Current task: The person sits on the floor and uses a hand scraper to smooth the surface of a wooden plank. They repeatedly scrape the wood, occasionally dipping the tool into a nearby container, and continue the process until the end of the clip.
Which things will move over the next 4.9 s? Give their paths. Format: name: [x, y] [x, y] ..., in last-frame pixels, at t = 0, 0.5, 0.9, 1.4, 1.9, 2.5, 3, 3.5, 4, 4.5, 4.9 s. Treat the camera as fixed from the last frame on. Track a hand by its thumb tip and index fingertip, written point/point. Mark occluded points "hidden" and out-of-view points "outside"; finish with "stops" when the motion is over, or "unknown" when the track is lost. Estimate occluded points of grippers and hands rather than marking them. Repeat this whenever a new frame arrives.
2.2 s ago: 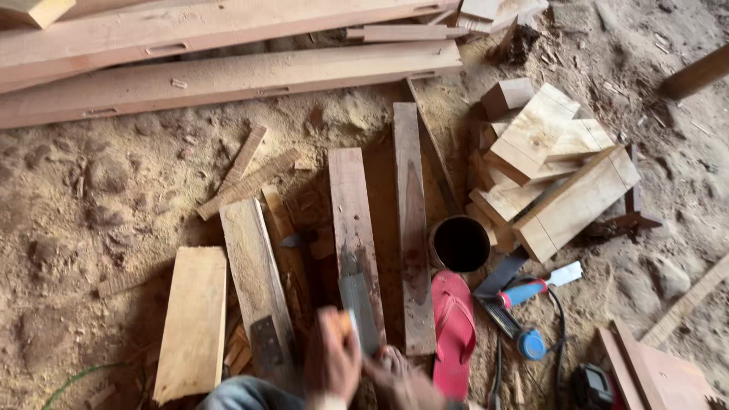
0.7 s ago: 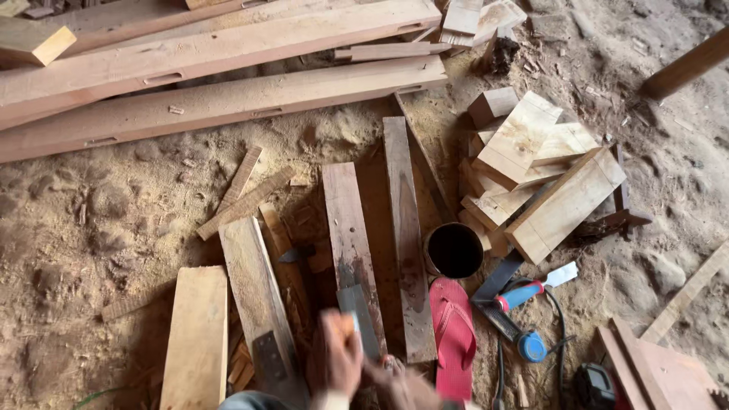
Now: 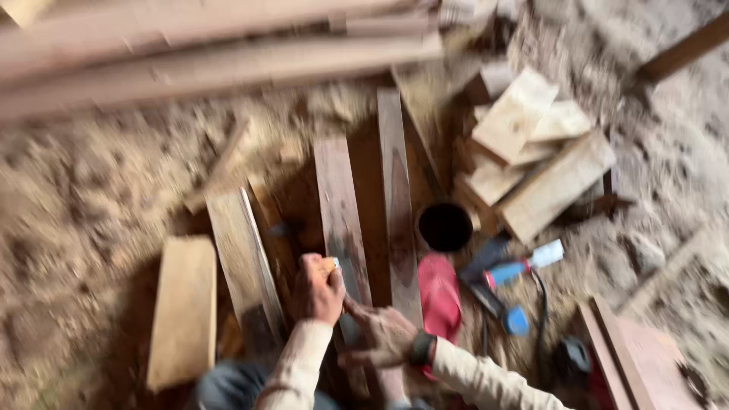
orange wooden block with metal blade (hand scraper): [327, 270] [321, 283] [312, 254] [311, 258] [318, 288] [324, 288] [319, 273] [313, 249] [317, 246] [310, 275] [319, 283]
left hand: [336, 270]/[322, 260] [331, 289]/[313, 271] [325, 256]/[302, 241] [319, 261]/[301, 244] [327, 293]/[308, 274] [331, 287]/[308, 269] [325, 284]/[296, 259] [324, 259]/[303, 239] [293, 229]/[295, 213] [308, 252]/[295, 235] [315, 258]/[306, 243]
right hand: [351, 365]/[349, 291] [344, 384]/[331, 298] [337, 346]/[337, 274] [337, 351]/[325, 278] [341, 384]/[333, 288] [345, 373]/[336, 282] [344, 373]/[335, 295] [340, 351]/[334, 276] [351, 270]/[355, 219] [355, 280]/[350, 260] [351, 287]/[340, 236]

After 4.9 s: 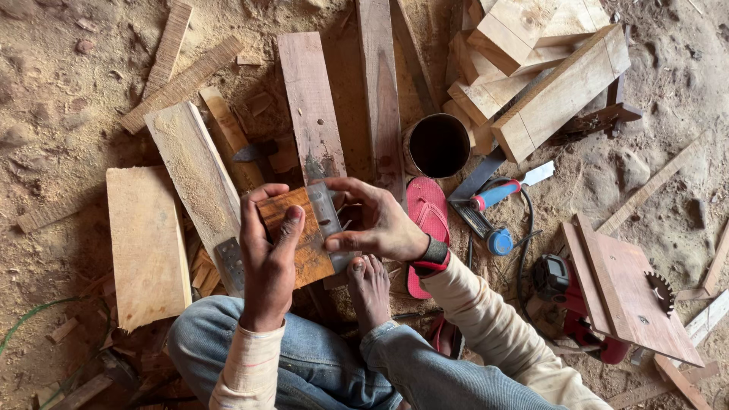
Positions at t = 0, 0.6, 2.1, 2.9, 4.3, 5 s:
orange wooden block with metal blade (hand scraper): [301, 235] [312, 260] [300, 242] [326, 255] [298, 253] [295, 253]
left hand: [295, 207]/[285, 190] [285, 221]/[327, 215] [281, 221]/[294, 210] [312, 232]/[334, 237] [279, 245]/[242, 209] [269, 249]/[229, 201]
right hand: [336, 240]/[324, 183] [354, 197]/[335, 167] [428, 157]/[421, 154] [353, 245]/[333, 235] [338, 248]/[322, 203] [369, 266]/[354, 216]

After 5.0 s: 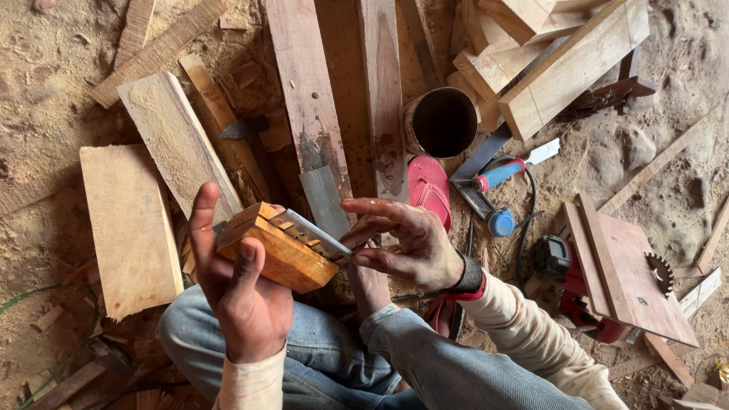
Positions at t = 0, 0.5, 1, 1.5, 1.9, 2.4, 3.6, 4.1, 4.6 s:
orange wooden block with metal blade (hand scraper): [285, 247] [285, 263] [297, 268] [320, 281] [329, 290] [292, 242] [307, 242] [297, 227] [287, 193]
left hand: [255, 247]/[207, 188] [271, 268]/[206, 215] [300, 288]/[226, 230] [274, 316]/[322, 232] [303, 330]/[330, 238] [296, 237]/[260, 212] [313, 227]/[287, 212] [306, 222]/[281, 205] [308, 203]/[279, 188]
right hand: [365, 259]/[349, 204] [375, 262]/[352, 207] [363, 266]/[347, 215] [365, 242]/[362, 175] [364, 242]/[360, 174] [367, 209]/[362, 170] [343, 331]/[318, 251] [342, 330]/[319, 246] [333, 318]/[315, 232]

